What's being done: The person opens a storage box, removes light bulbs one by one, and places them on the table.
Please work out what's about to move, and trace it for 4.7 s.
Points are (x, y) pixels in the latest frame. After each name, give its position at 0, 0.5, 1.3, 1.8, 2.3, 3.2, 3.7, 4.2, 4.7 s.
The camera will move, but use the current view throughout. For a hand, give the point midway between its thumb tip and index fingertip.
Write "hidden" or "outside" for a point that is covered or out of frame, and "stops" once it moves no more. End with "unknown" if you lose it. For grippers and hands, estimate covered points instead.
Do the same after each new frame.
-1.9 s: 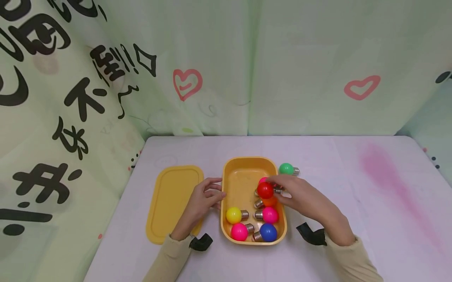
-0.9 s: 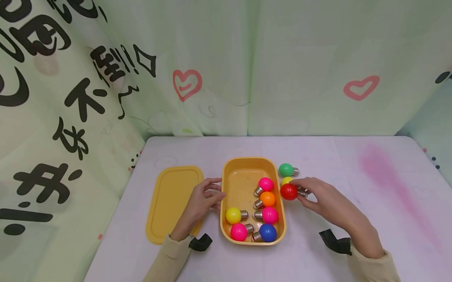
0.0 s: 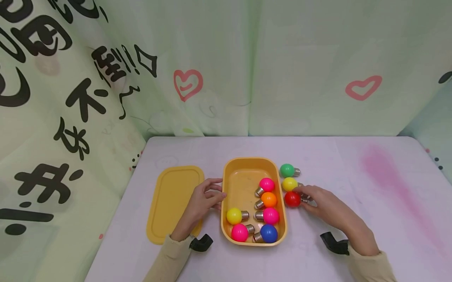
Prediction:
right hand: (301, 198) (300, 197) (301, 196) (290, 192) (277, 192) (253, 197) (244, 202) (239, 207) (239, 211)

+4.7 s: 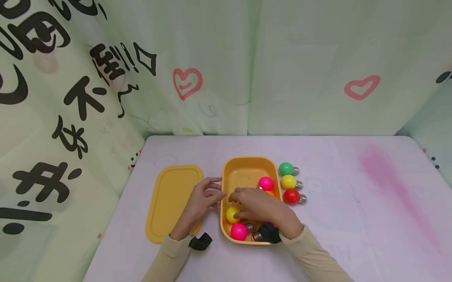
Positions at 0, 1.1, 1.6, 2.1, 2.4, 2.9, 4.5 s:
yellow light bulb: (233, 215) (238, 207) (254, 204) (272, 202) (281, 203) (292, 202) (297, 211)
right hand: (238, 209) (241, 208) (258, 205) (275, 205) (283, 205) (292, 202) (296, 214)

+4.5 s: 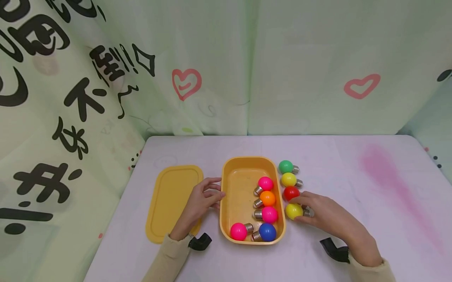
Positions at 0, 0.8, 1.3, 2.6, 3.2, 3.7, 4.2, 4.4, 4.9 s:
right hand: (296, 214) (297, 212) (295, 208) (256, 212) (245, 220) (240, 226) (240, 230) stops

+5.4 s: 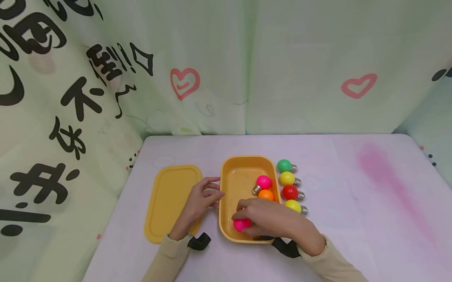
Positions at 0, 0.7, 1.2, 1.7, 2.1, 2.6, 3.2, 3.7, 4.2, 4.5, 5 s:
pink light bulb: (242, 224) (268, 221) (281, 220) (294, 220) (298, 224) stops
right hand: (246, 227) (269, 227) (283, 225) (293, 226) (297, 229) (296, 234) (296, 234) (296, 230) (297, 229) (296, 227) (287, 210)

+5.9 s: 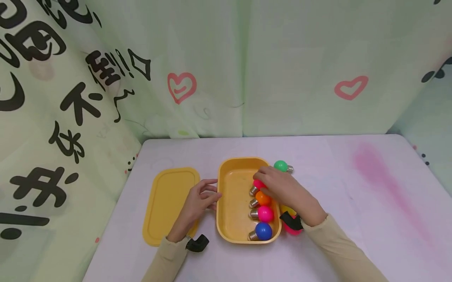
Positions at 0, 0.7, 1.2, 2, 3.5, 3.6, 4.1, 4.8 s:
pink light bulb: (258, 185) (257, 186) (256, 184) (270, 172) (309, 166) stops
right hand: (263, 186) (261, 183) (261, 183) (272, 177) (307, 171) (308, 171) (310, 169) (309, 167)

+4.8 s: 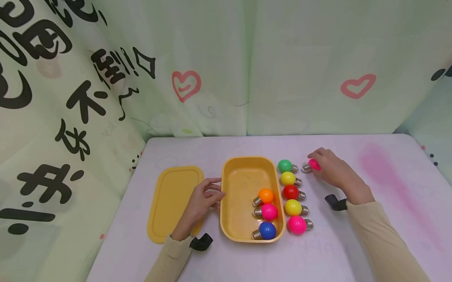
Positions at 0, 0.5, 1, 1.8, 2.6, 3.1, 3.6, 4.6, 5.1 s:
orange light bulb: (265, 197) (265, 197) (265, 197) (265, 197) (262, 197) (260, 193) (264, 188) (291, 179) (307, 177)
right hand: (314, 167) (303, 166) (283, 176) (268, 192) (267, 197) (266, 195) (270, 191) (295, 185) (309, 182)

